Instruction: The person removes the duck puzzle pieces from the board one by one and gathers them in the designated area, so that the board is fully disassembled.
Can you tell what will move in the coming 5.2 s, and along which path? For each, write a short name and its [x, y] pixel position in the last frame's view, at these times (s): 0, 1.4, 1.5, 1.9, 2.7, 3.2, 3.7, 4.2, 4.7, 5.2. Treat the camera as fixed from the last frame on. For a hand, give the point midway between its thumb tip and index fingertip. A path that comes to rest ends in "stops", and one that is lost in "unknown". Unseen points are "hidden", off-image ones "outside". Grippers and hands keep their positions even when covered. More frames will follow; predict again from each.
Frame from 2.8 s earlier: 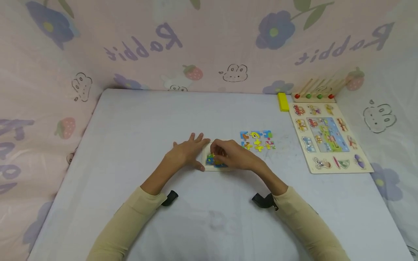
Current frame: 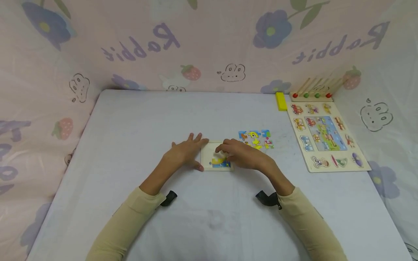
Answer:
yellow duck-body puzzle piece: [217, 162] [220, 156] [228, 152] [256, 148] [258, 156] stops
right hand: [224, 158] [226, 155] [231, 150] [258, 146] [261, 159] [258, 158] [236, 161] [226, 165] stops

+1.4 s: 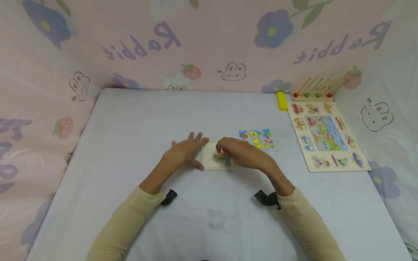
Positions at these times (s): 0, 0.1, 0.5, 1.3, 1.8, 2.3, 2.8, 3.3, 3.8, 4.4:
yellow duck-body puzzle piece: [220, 155] [228, 151] [256, 147] [259, 155] stops
blue-yellow corner puzzle piece: [227, 162] [227, 162] [227, 162] [227, 162] [227, 162] [227, 162] [225, 163] [225, 162] [226, 159] [260, 148]
right hand: [226, 155] [231, 150] [258, 146] [261, 158] [258, 158] [236, 160] [226, 164] [227, 164] [228, 163] [259, 148]

